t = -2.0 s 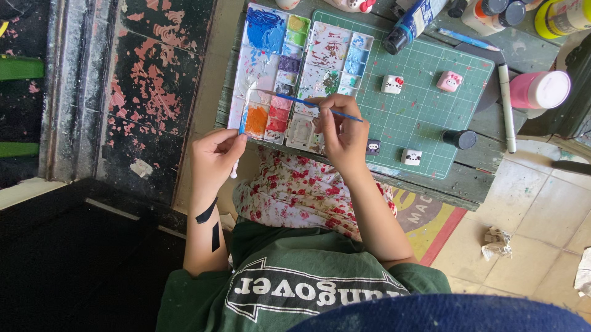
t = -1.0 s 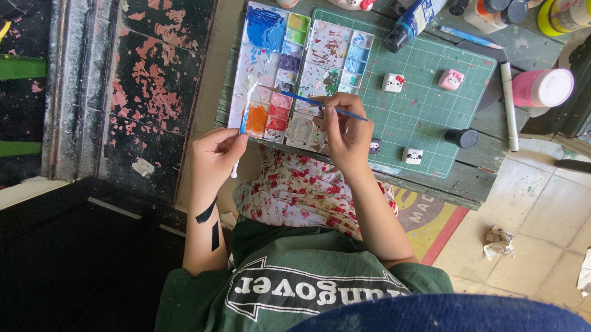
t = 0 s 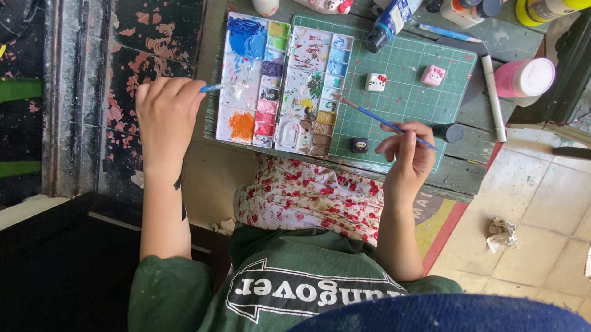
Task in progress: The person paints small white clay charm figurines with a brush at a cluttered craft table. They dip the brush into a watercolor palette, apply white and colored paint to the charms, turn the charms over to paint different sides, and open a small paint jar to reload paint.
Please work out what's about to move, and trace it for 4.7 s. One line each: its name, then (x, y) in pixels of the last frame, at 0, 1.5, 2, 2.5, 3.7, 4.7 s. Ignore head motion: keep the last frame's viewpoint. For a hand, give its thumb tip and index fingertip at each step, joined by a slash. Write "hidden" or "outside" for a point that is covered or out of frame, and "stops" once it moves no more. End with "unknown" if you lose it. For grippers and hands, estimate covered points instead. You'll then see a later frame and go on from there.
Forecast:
blue-handled paintbrush: (385, 123) (477, 200) (481, 199) (482, 189) (463, 194) (320, 106)
blue and white sculpting tool: (192, 90) (301, 88) stops
white square charm with black ears: (401, 153) (401, 153) (405, 156) (395, 169) (380, 162) (245, 155)
left hand: (204, 94)/(200, 87) (369, 155)/(369, 130) (401, 164)/(422, 144) (402, 186)/(408, 156) (382, 175)/(391, 147) (251, 167)/(241, 143)
right hand: (410, 131)/(402, 127) (503, 208)/(494, 202) (509, 205)/(496, 201) (504, 199)/(491, 193) (474, 194)/(464, 188) (308, 105)/(315, 103)

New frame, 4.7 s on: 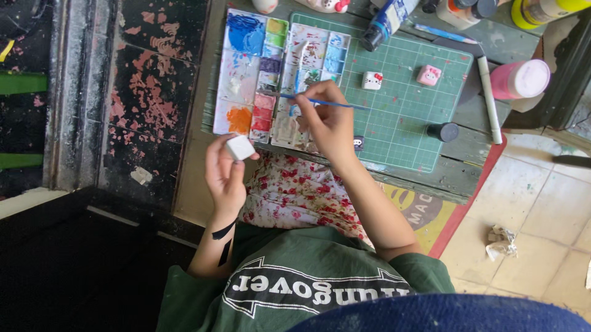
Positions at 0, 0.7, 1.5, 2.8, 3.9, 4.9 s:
blue-handled paintbrush: (314, 101) (263, 91) (383, 166) (404, 194) (396, 213) (417, 190)
white square charm with black ears: (240, 148) (205, 143) (308, 140) (340, 150) (335, 141) (344, 151)
left hand: (244, 158)/(235, 135) (214, 152)/(198, 132) (302, 152)/(306, 123) (325, 159)/(338, 134) (326, 157)/(330, 128) (337, 164)/(337, 134)
right hand: (302, 99)/(310, 97) (253, 90)/(258, 87) (388, 163)/(388, 158) (395, 185)/(388, 182) (388, 197)/(386, 193) (411, 183)/(398, 182)

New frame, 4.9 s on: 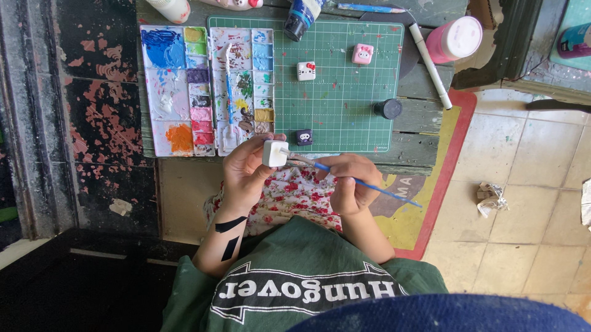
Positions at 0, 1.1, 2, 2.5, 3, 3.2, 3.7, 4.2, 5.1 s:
blue-handled paintbrush: (352, 179) (365, 181) (359, 188) (374, 183) (376, 180) (375, 186) (386, 192) (372, 192) (379, 181)
white square charm with black ears: (275, 153) (287, 150) (289, 151) (295, 150) (304, 160) (299, 158) (296, 158) (295, 155) (282, 144)
left hand: (275, 166)/(270, 135) (288, 161)/(273, 138) (291, 162)/(275, 140) (294, 161)/(291, 149) (296, 168)/(303, 166) (295, 168)/(300, 165) (291, 167)/(296, 164) (289, 163)/(292, 160) (282, 157)/(280, 135)
right hand: (342, 174)/(334, 174) (353, 172)/(348, 168) (351, 182)/(344, 178) (371, 176)/(361, 174) (361, 171)/(358, 167) (360, 178)/(357, 173) (367, 180)/(362, 179) (361, 184)/(358, 180) (372, 178)/(374, 170)

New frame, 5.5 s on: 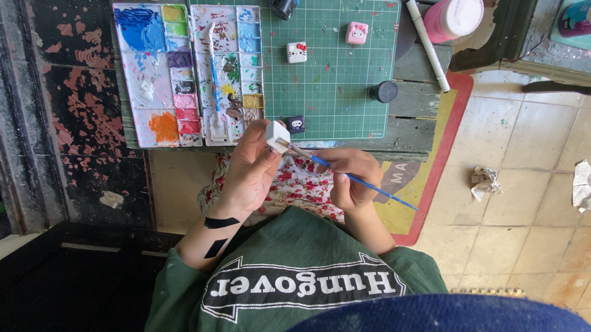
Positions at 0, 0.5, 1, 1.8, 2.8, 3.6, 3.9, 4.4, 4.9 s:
blue-handled paintbrush: (348, 175) (350, 183) (360, 174) (348, 160) (371, 159) (356, 197) (424, 170) (447, 172) (463, 171)
white square charm with black ears: (278, 136) (276, 132) (284, 134) (272, 136) (262, 136) (267, 140) (304, 120) (332, 92) (356, 67)
left hand: (275, 151)/(272, 125) (276, 147)/(273, 119) (280, 151)/(280, 123) (256, 144)/(288, 134) (248, 142)/(282, 139) (256, 152)/(282, 134) (306, 135)/(296, 106) (348, 67)/(351, 57) (348, 85)/(357, 43)
right hand: (338, 166)/(338, 167) (338, 172)/(338, 172) (345, 164)/(343, 166) (339, 157)/(338, 153) (369, 158)/(363, 149) (349, 187)/(341, 181) (425, 167)/(422, 156) (447, 165)/(444, 160) (462, 161)/(457, 158)

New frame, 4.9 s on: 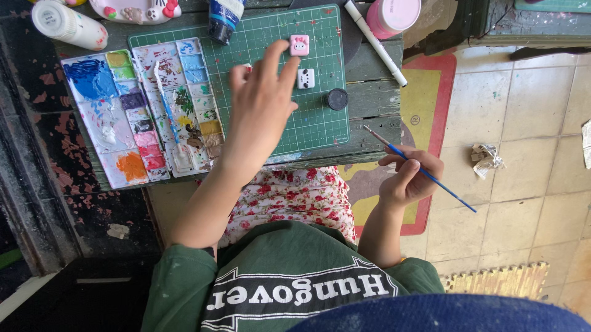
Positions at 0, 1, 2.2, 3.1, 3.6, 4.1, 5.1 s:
blue-handled paintbrush: (419, 169) (397, 93) (151, 127) (114, 124) (367, 123) (355, 113) (358, 117)
small black-lidded paint jar: (336, 100) (374, 81) stops
left hand: (292, 101)/(288, 61) (253, 161)/(243, 142) (76, 191)/(47, 183) (80, 192)/(57, 180) (283, 154)/(279, 134) (288, 116)/(290, 101) (290, 103)/(302, 78)
right hand: (415, 159)/(414, 155) (361, 87)/(386, 81) (140, 132)/(143, 126) (106, 130)/(111, 122) (361, 114)/(361, 107) (349, 102)/(347, 97) (349, 103)/(346, 100)

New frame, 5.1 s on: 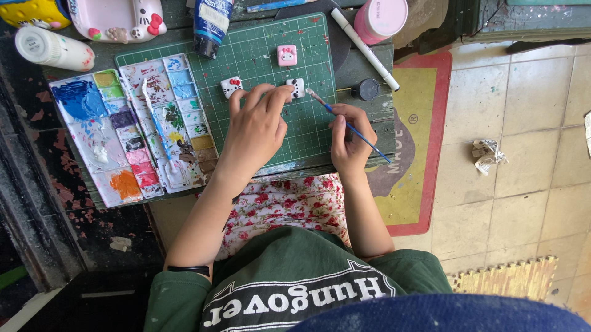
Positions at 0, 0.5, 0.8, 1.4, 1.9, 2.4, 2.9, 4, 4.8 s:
blue-handled paintbrush: (348, 125) (345, 122) (345, 127) (334, 127) (346, 128) (351, 126) (345, 127) (342, 112) (337, 114)
right hand: (339, 113)/(336, 109) (338, 113)/(335, 109) (337, 116)/(335, 114) (327, 119)/(321, 113) (333, 118)/(326, 114) (340, 114)/(332, 111) (337, 116)/(329, 113) (335, 103)/(327, 99) (330, 103)/(323, 98)

